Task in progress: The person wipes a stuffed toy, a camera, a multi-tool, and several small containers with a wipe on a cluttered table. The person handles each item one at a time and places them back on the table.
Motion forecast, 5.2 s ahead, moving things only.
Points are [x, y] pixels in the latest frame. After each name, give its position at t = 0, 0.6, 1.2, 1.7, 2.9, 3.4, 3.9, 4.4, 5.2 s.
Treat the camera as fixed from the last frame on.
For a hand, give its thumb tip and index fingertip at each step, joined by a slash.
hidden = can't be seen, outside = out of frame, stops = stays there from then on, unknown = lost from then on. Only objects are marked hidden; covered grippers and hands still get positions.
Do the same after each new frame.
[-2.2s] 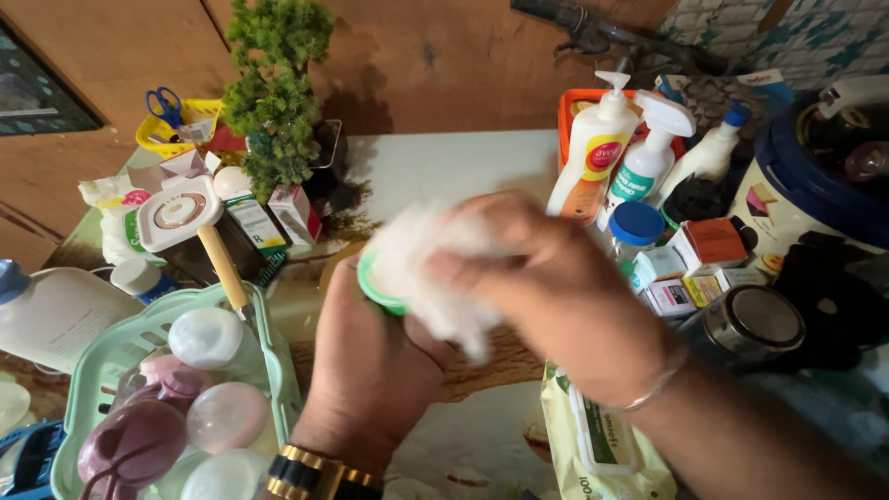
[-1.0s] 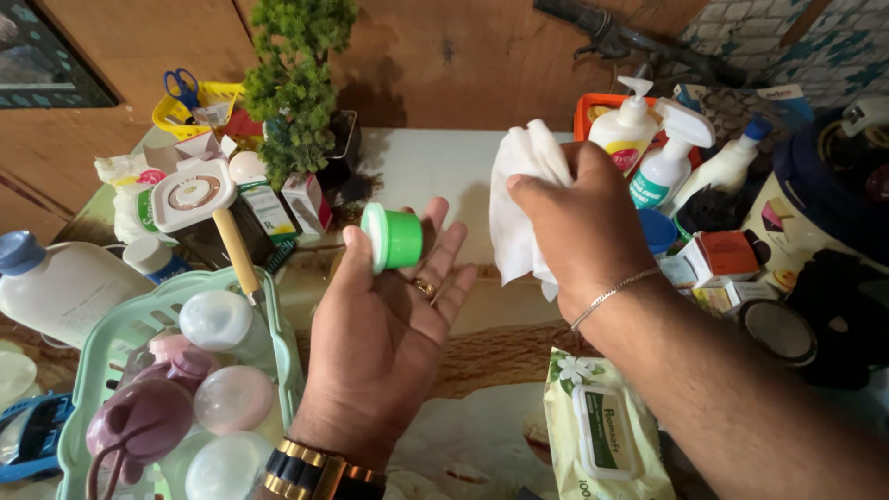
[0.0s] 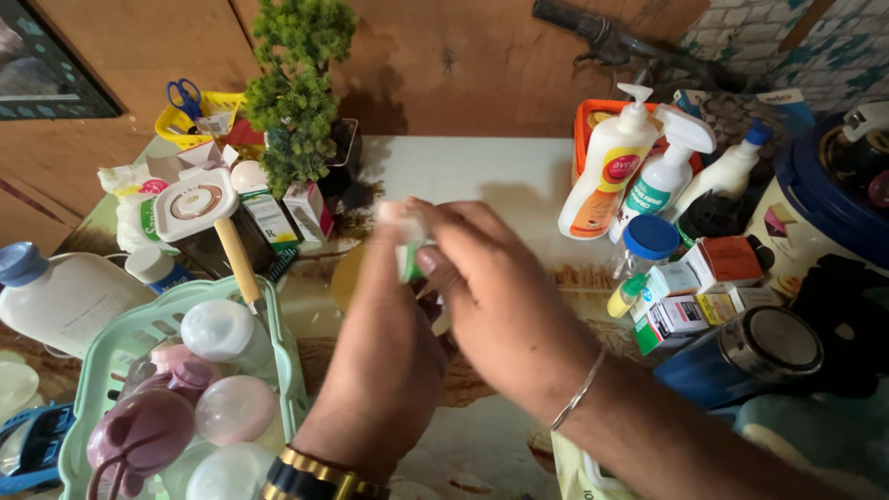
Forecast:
small green container: [411, 260] [468, 199] [457, 211] [447, 221] [411, 235] [416, 242] hidden hidden [493, 233]
white wipe: [406, 233] [542, 168] [464, 165] [450, 198] [519, 194] [402, 224] [489, 237] [510, 248] [528, 227]
left hand: [393, 227]/[451, 229] [422, 158]/[484, 216] [448, 156]/[490, 204] [428, 190]/[464, 218] [374, 216]/[434, 217] [424, 221]/[449, 223] [449, 235]/[504, 249] [490, 256]/[507, 246] [464, 233]/[495, 235]
right hand: [427, 259]/[412, 214] [550, 166]/[548, 194] [484, 209]/[469, 164] [463, 244]/[458, 194] [518, 210]/[526, 212] [440, 275]/[434, 249] [484, 239]/[504, 230] [511, 237]/[510, 233] [564, 202]/[534, 212]

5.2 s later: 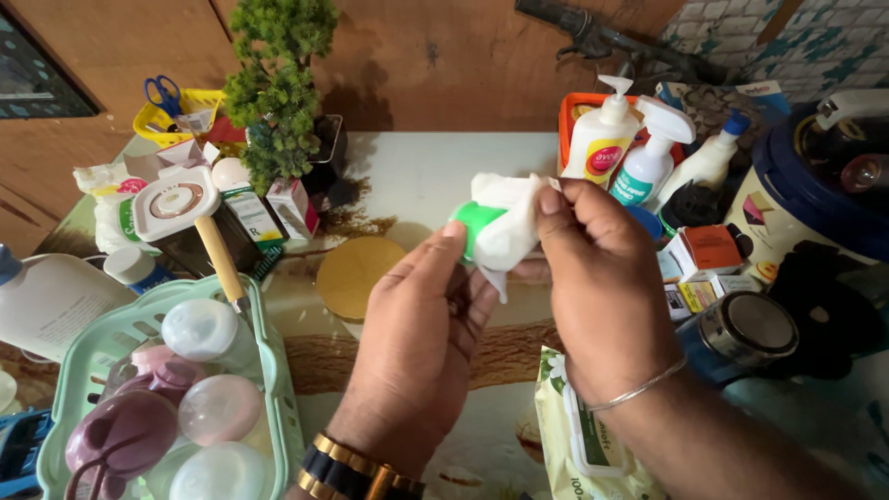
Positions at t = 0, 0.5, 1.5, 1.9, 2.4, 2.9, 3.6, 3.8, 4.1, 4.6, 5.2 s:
small green container: [476, 229] [449, 260] hidden hidden hidden hidden hidden hidden hidden hidden hidden
white wipe: [511, 222] [446, 242] [509, 229] [533, 251] [485, 226] [477, 255] [496, 246] [473, 255] [487, 239] [478, 234] [495, 249]
left hand: [447, 229]/[479, 231] [423, 243]/[454, 240] [487, 229]/[512, 255] [514, 223]/[527, 256] [508, 249]/[535, 251] [458, 252]/[487, 255] [470, 243]/[507, 273] [448, 245]/[499, 264] [468, 231]/[522, 256] [453, 228]/[504, 245] [464, 229]/[511, 256]
right hand: [547, 196]/[517, 207] [462, 251]/[435, 209] [512, 247]/[499, 241] [520, 270]/[515, 265] [504, 242]/[498, 202] [481, 271]/[465, 243] [490, 261]/[477, 271] [486, 278]/[463, 268] [499, 262]/[486, 255] [484, 263]/[476, 259] [498, 256]/[486, 246]

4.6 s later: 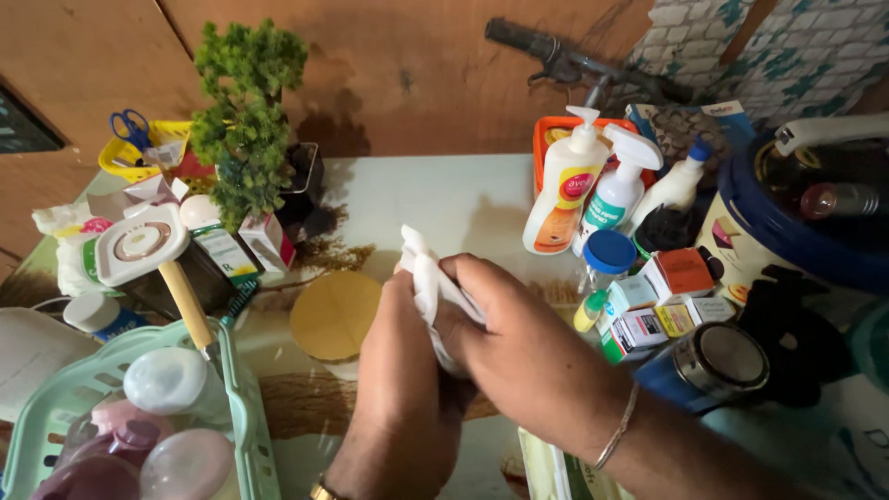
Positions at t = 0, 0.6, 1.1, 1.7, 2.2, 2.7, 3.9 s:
small green container: hidden hidden hidden hidden [501, 302] [569, 245] [604, 248]
white wipe: [431, 285] [450, 298] [491, 290] [488, 291] [541, 304] [571, 305] [513, 301]
left hand: [407, 278]/[460, 292] [418, 279]/[468, 304] [460, 256]/[506, 288] [454, 271]/[504, 305] [510, 293]/[503, 280] [603, 238]/[574, 217] [439, 268]/[406, 219]
right hand: [437, 315]/[431, 309] [452, 306]/[442, 294] [488, 295]/[474, 278] [491, 309]/[473, 286] [539, 294]/[506, 296] [574, 320]/[551, 331] [537, 310]/[537, 274]

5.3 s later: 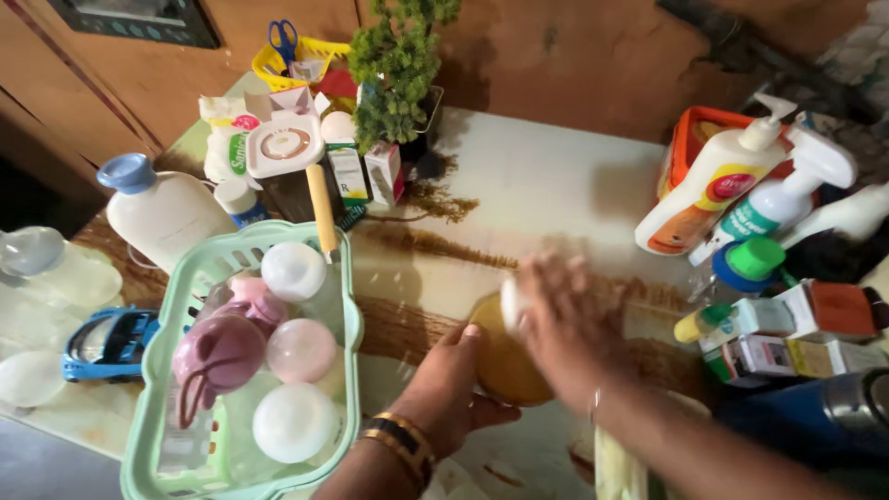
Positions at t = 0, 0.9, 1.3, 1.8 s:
white wipe: [511, 303] [546, 306] [544, 307] [548, 286]
round jar with tan wooden lid: [511, 354] [525, 350] [547, 373] [547, 373]
left hand: [473, 329]/[491, 329] [480, 325]/[487, 319] [531, 287]/[525, 293] [546, 271]/[541, 278]
right hand: [526, 330]/[524, 266] [548, 312]/[542, 292] [554, 286]/[548, 292] [568, 252]/[573, 261]

